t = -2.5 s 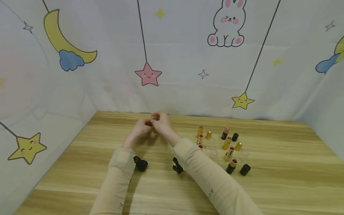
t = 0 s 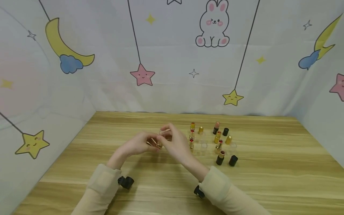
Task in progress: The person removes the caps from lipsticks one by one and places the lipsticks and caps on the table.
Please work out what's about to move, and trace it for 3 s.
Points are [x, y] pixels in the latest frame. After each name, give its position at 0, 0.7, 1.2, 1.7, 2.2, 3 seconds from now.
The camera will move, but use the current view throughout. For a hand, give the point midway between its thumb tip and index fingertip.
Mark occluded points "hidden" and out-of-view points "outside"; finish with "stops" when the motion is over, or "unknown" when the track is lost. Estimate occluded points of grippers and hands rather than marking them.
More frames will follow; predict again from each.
gold lipstick with red tip: [160, 144] [171, 151] [172, 153] [173, 151] [183, 153] [190, 157]
clear lipstick cap: [162, 134] [177, 142] [185, 141] [193, 143] [201, 149] [200, 156]
left hand: [159, 146] [169, 155] [169, 159] [170, 156] [180, 158] [188, 161]
right hand: [156, 133] [171, 138] [178, 139] [186, 141] [193, 149] [198, 158]

